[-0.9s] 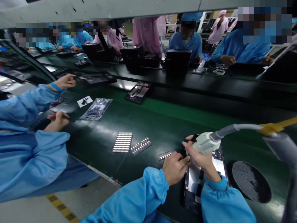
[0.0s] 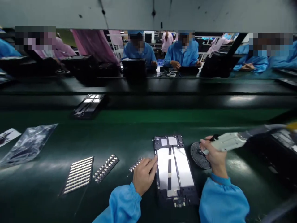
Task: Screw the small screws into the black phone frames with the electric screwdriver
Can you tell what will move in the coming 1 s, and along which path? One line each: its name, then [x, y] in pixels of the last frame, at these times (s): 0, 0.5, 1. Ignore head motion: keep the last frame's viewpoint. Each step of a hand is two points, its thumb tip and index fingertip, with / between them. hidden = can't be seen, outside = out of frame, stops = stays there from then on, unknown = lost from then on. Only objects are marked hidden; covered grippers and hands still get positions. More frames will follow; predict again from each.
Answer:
white electric screwdriver: [227, 142] [216, 140] [211, 143]
right hand: [201, 139]/[208, 139] [195, 137]/[201, 137] [178, 142]/[182, 136]

